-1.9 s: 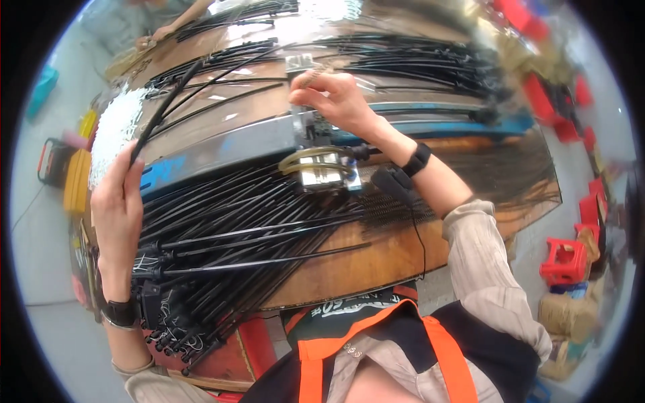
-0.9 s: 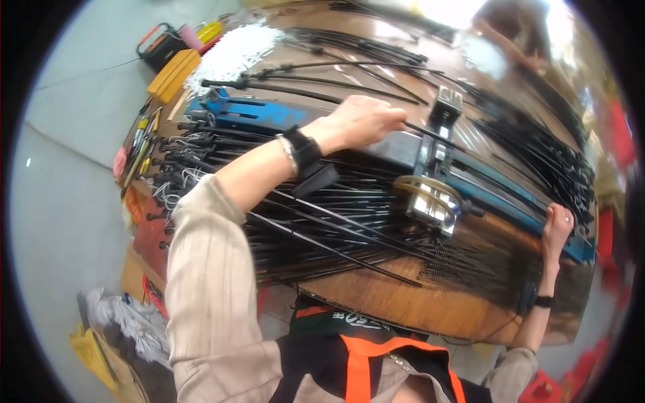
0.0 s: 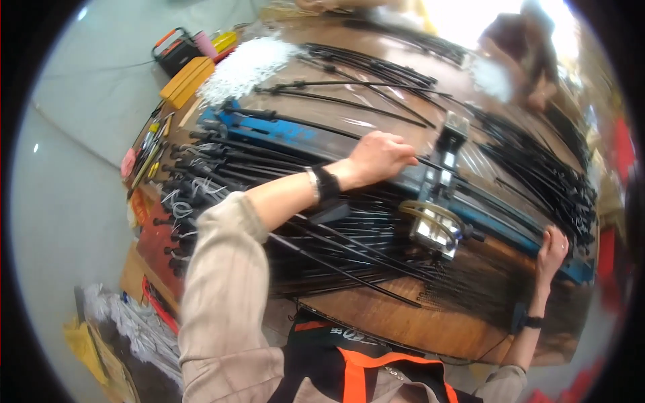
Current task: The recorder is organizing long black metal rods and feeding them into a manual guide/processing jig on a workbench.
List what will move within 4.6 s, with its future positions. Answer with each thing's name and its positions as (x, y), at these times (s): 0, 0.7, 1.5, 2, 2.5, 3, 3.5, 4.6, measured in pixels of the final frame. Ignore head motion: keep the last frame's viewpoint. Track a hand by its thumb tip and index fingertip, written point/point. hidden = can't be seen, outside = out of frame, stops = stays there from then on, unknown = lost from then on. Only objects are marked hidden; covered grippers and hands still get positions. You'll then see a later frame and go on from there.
black rod with end fitting: (353, 136) (366, 141) (367, 119) hidden hidden hidden hidden hidden
black rod with end fitting: (302, 252) (302, 252) (304, 246) (365, 182) (278, 53) (259, 108) (338, 129) (347, 129)
long thin coil spring: hidden hidden hidden (531, 299) (528, 151) (441, 72) hidden hidden
left hand: (411, 161)/(404, 158) (402, 156)/(396, 154) (368, 271)/(381, 261) (406, 208)/(435, 203) (299, 58)/(310, 39) (274, 110)/(278, 93) (370, 141)/(377, 135) (403, 144)/(394, 140)
right hand: (546, 232)/(547, 226) (471, 240)/(476, 227) (416, 291)/(420, 283) (497, 256)/(503, 244) (492, 200)/(489, 193) (417, 144)/(420, 140) (552, 221)/(553, 220) (481, 234)/(487, 222)

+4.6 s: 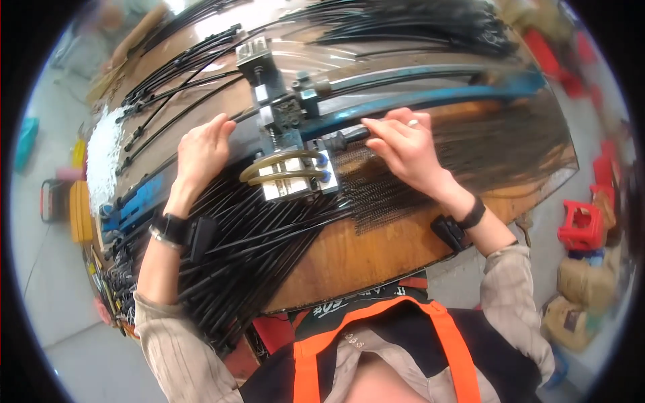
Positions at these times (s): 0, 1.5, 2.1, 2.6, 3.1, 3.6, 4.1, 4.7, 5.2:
black rod with end fitting: hidden (301, 285) (303, 246) (322, 121) (240, 125) (238, 160) (100, 168) (123, 200) (179, 152)
long thin coil spring: hidden hidden (474, 178) (490, 149) (495, 147) (477, 150) outside hidden hidden
left hand: (229, 123)/(223, 124) (315, 277)/(313, 266) (293, 257)/(319, 228) (315, 123)/(348, 99) (236, 135)/(264, 105) (221, 167)/(241, 136) (99, 175)/(93, 159) (130, 195)/(125, 182) (237, 122)/(229, 128)
right hand: (372, 137)/(368, 121) (365, 231)/(358, 221) (391, 209)/(383, 185) (443, 112)/(452, 94) (421, 128)/(418, 108) (384, 129)/(387, 110) (270, 95)/(267, 92) (351, 64)/(351, 68) (458, 65)/(459, 64)

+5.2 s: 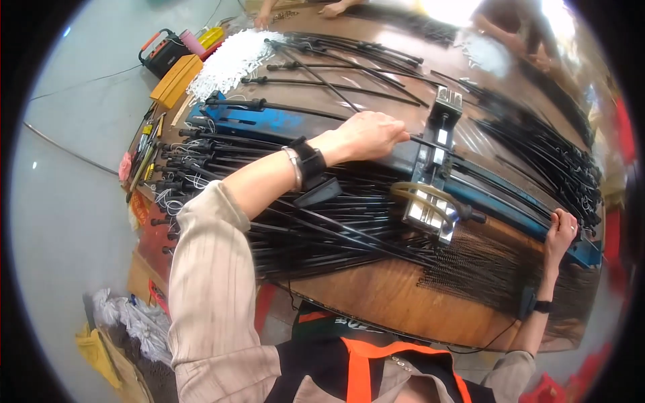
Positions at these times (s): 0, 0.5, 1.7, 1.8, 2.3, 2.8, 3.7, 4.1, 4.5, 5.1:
black rod with end fitting: hidden hidden (345, 234) (351, 231) (351, 96) (253, 99) (341, 119) (343, 121) (346, 122) (351, 127)
long thin coil spring: hidden hidden hidden (501, 288) (516, 194) (450, 45) hidden hidden hidden hidden
left hand: (400, 138)/(390, 137) (400, 138)/(390, 137) (367, 238)/(380, 228) (364, 242)/(384, 228) (345, 111)/(360, 96) (252, 102)/(255, 86) (405, 138)/(398, 134) (410, 140)/(399, 136) (400, 142)/(394, 140) (402, 140)/(394, 138)
right hand: (554, 213)/(555, 213) (508, 232)/(511, 219) (416, 261)/(427, 254) (423, 259)/(435, 248) (514, 238)/(520, 229) (425, 127)/(425, 122) (552, 213)/(553, 212) (552, 211)/(553, 212) (520, 221)/(522, 204) (469, 224)/(474, 214)

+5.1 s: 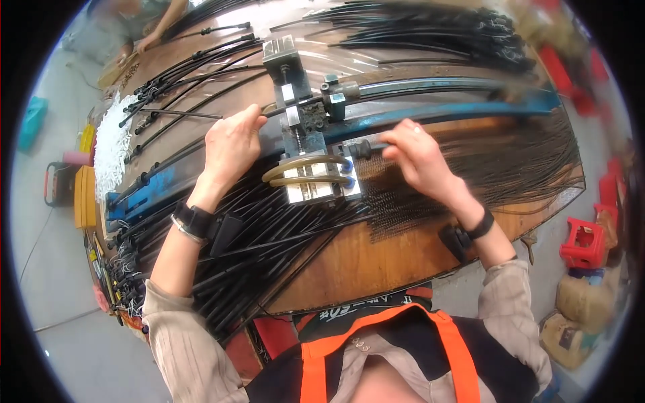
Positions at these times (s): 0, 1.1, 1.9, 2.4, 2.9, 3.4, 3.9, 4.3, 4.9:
black rod with end fitting: hidden (283, 201) (116, 188) (138, 188) (192, 143) (197, 143) (199, 143) (209, 118) hidden
long thin coil spring: hidden (494, 183) (225, 5) hidden hidden hidden hidden hidden hidden
left hand: (260, 116)/(252, 120) (276, 206)/(290, 184) (117, 198)/(112, 181) (149, 181)/(147, 170) (263, 114)/(252, 119) (260, 115)/(251, 122) (255, 116)/(248, 119) (235, 111)/(234, 106) (290, 246)/(292, 229)
right hand: (382, 146)/(380, 133) (397, 182)/(403, 164) (261, 96)/(258, 88) (413, 71)/(406, 71) (479, 76)/(480, 75) (441, 99)/(434, 87) (391, 144)/(388, 132) (376, 175)/(379, 164) (380, 197)/(380, 183)

